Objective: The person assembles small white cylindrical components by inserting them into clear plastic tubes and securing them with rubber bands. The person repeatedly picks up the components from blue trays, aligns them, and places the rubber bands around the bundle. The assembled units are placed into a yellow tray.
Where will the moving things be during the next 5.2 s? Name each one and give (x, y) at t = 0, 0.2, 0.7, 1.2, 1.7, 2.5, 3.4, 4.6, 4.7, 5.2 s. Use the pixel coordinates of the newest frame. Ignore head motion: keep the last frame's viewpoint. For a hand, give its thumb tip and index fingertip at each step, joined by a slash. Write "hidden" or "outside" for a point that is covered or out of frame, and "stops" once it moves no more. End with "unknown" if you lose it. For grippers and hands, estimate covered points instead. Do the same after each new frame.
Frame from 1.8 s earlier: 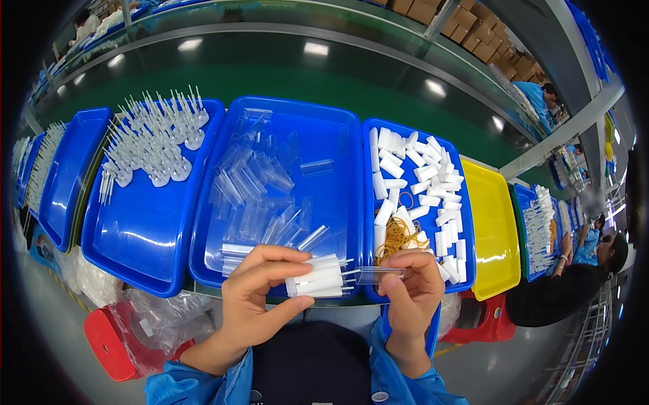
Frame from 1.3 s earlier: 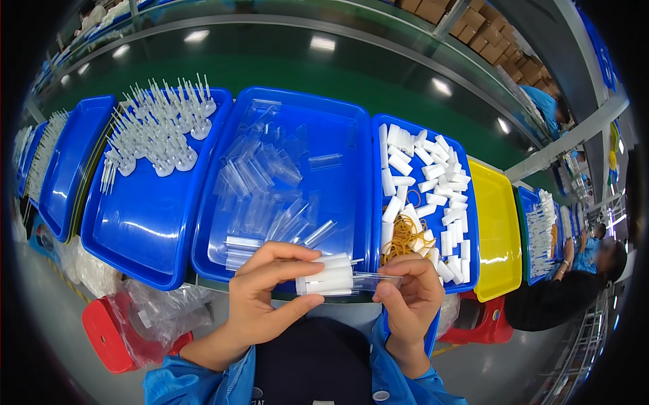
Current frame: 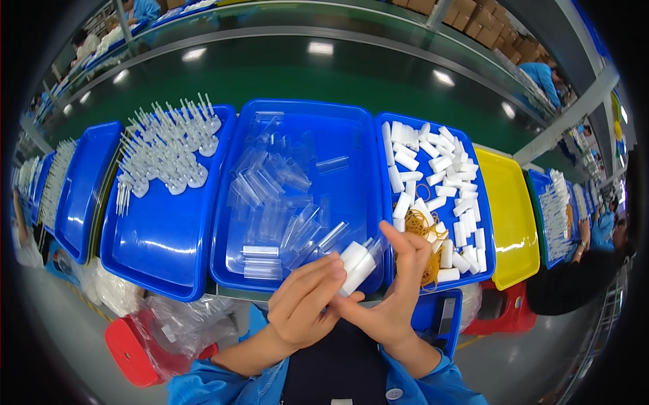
bundle of white cylinders on a pin base: (352, 268) (346, 265) (278, 244) (317, 269) (326, 273) (332, 274) (332, 273) (267, 234) (275, 243) (309, 259)
clear plastic tube: (373, 250) (359, 254) hidden hidden hidden hidden hidden hidden hidden hidden
clear plastic tube: hidden hidden hidden (381, 253) (388, 261) (378, 270) (368, 260) hidden hidden hidden
left hand: (361, 292)/(343, 264) (356, 288)/(336, 265) (284, 267)/(258, 229) (319, 289)/(311, 253) (325, 297)/(320, 264) (333, 294)/(328, 262) (333, 295)/(329, 267) (264, 262)/(246, 226) (275, 270)/(257, 234) (310, 286)/(302, 256)
right hand: (333, 288)/(384, 230) (332, 285)/(371, 240) (352, 250)/(344, 231) (387, 258)/(396, 241) (398, 256)/(404, 247) (383, 267)/(390, 262) (360, 267)/(376, 237) (325, 269)/(317, 253) (329, 267)/(322, 251) (391, 255)/(368, 245)

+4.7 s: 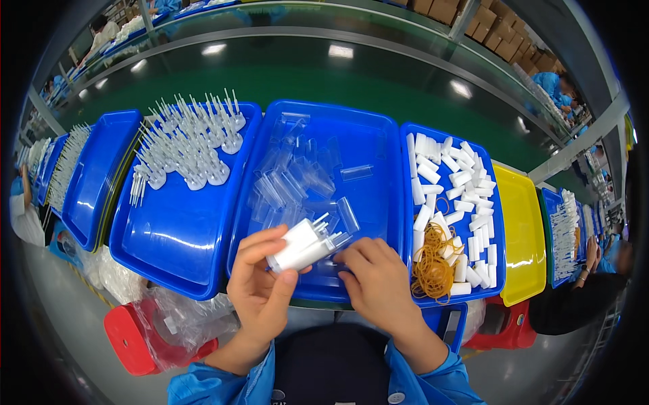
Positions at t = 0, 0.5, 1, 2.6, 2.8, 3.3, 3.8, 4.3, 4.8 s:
bundle of white cylinders on a pin base: (299, 247) (331, 265) (342, 277) (354, 268) (338, 263) (277, 245) (318, 267) (331, 277) (332, 278)
clear plastic tube: hidden (400, 266) (395, 271) (373, 251) (350, 251) hidden hidden hidden hidden
clear plastic tube: hidden hidden hidden hidden hidden hidden (393, 254) (417, 253) (399, 266)
left hand: (296, 274)/(281, 238) (329, 292)/(324, 262) (337, 304)/(336, 274) (346, 287)/(342, 263) (336, 284)/(325, 258) (275, 268)/(262, 238) (315, 288)/(308, 254) (326, 298)/(324, 265) (327, 302)/(325, 270)
right hand: (346, 274)/(342, 258) (411, 266)/(389, 254) (413, 265)/(408, 258) (338, 291)/(388, 247) (327, 288)/(366, 245) (359, 265)/(342, 241) (423, 251)/(417, 225) (428, 264)/(435, 246) (409, 273)/(416, 253)

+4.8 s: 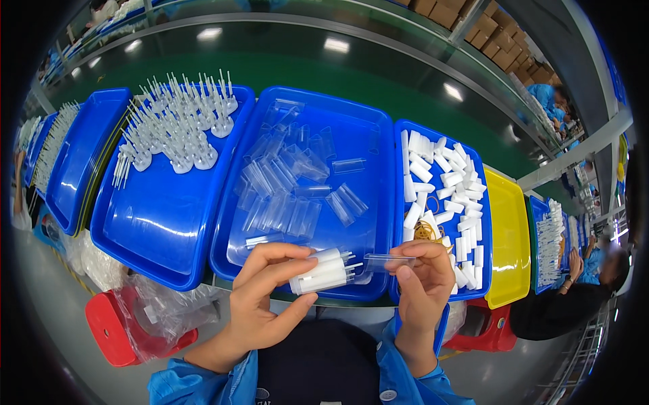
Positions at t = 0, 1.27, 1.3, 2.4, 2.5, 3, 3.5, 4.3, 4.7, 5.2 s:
bundle of white cylinders on a pin base: (319, 272) (326, 274) (327, 274) (336, 269) (343, 267) (346, 278) (348, 289) (339, 264) (346, 268) (336, 263)
clear plastic tube: (389, 263) (372, 265) (372, 266) (372, 253) (371, 249) hidden hidden hidden hidden hidden
left hand: (314, 297)/(313, 264) (321, 296)/(329, 276) (321, 296)/(329, 276) (329, 289)/(328, 260) (336, 285)/(332, 258) (340, 325)/(339, 243) (340, 325)/(347, 254) (314, 254)/(343, 227) (329, 264)/(350, 236) (338, 274)/(342, 237)
right hand: (399, 270)/(407, 251) (380, 269)/(382, 248) (380, 269)/(381, 249) (339, 287)/(390, 229) (319, 290)/(388, 225) (342, 306)/(364, 246) (348, 312)/(364, 257) (355, 301)/(383, 239) (446, 246)/(453, 241) (452, 250)/(447, 227)

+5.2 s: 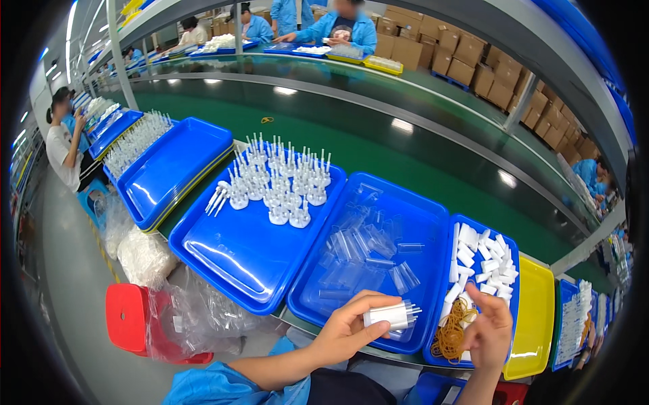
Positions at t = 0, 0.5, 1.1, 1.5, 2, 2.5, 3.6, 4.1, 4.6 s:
bundle of white cylinders on a pin base: (388, 318) (375, 333) (391, 348) (414, 355) (533, 284) (528, 271) stops
yellow rubber band: (469, 316) (390, 356) (395, 350) (410, 353) hidden hidden hidden hidden hidden
round plastic base with white pins: (217, 198) (217, 198) (217, 198) (217, 198) (217, 198) (217, 198) (220, 213) (209, 213) (199, 229)
round plastic base with white pins: hidden hidden hidden hidden (283, 215) (273, 227) (271, 242) (271, 242) hidden
round plastic base with white pins: hidden hidden hidden hidden (304, 218) (289, 226) (290, 231) (290, 231) hidden
left hand: (388, 326)/(397, 300) (343, 325)/(379, 307) (379, 358)/(384, 354) (400, 365)/(412, 355) (329, 285)/(334, 255) (268, 238)/(268, 214) (215, 195)/(216, 195) (207, 151)/(234, 160) (216, 183)/(234, 190)
right hand: (478, 319)/(477, 301) (403, 378)/(392, 376) (390, 373)/(405, 331) (407, 372)/(433, 332) (529, 281)/(536, 276) (526, 282)/(534, 268) (538, 278)/(539, 269) (515, 271)/(515, 262) (495, 282)/(495, 274)

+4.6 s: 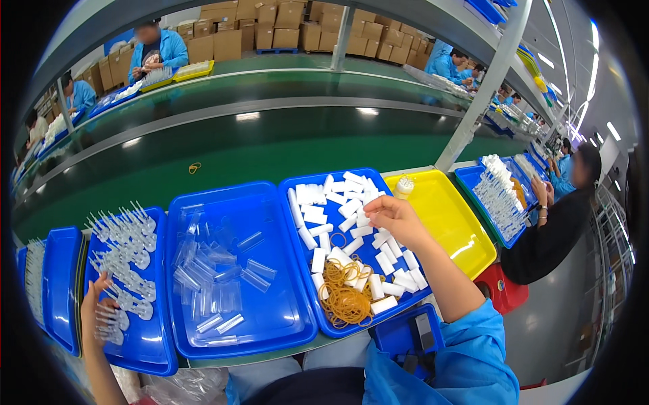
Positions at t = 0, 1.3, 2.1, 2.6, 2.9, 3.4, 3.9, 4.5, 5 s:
round plastic base with white pins: (107, 326) (155, 335) (275, 330) (283, 336) (289, 337) (295, 340) (272, 336) (273, 329) (277, 332)
white cylindrical sleeve: hidden (354, 290) (331, 309) (328, 311) (319, 323) (298, 337) (275, 334) (275, 330) (279, 334)
white cylindrical sleeve: hidden hidden hidden hidden hidden hidden (372, 248) (325, 272) (312, 304)
left hand: (88, 280)/(105, 276) (167, 346)/(149, 320) (266, 346)/(259, 310) (279, 352)/(260, 321) (286, 354)/(267, 322) (296, 356)/(277, 324) (267, 353)/(251, 329) (266, 348)/(246, 321) (269, 348)/(252, 321)
right hand: (369, 218)/(365, 211) (365, 290)/(359, 283) (343, 307)/(341, 300) (345, 312)/(339, 308) (337, 325)/(329, 318) (317, 338)/(309, 333) (349, 248)/(350, 238) (330, 279)/(332, 275) (321, 306)/(312, 299)

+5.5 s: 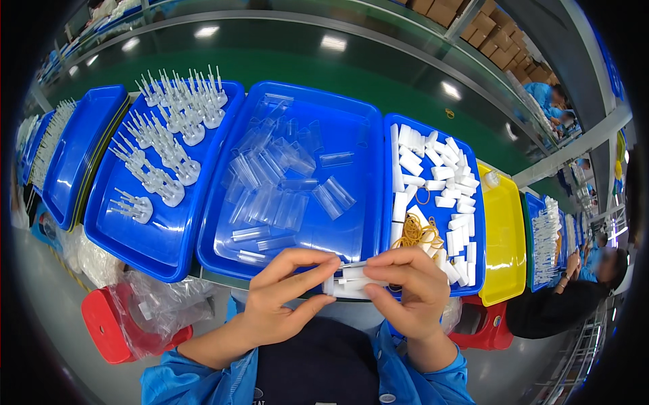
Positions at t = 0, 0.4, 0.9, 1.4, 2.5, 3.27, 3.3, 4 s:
white cylindrical sleeve: (360, 274) (345, 269) hidden hidden hidden hidden hidden hidden
white cylindrical sleeve: hidden hidden (460, 228) (388, 263) (381, 272) (367, 272) (366, 272) (350, 283)
left hand: (329, 298)/(338, 262) (324, 301)/(326, 266) (329, 298)/(322, 256) (323, 300)/(320, 260) (324, 295)/(324, 252) (333, 298)/(338, 260) (333, 298)/(337, 259) (322, 292)/(330, 260)
right hand: (369, 286)/(369, 271) (425, 244)/(433, 231) (455, 238)/(461, 234) (401, 264)/(406, 259) (391, 271)/(397, 263) (385, 266)/(380, 256) (385, 266)/(378, 257) (364, 296)/(362, 271)

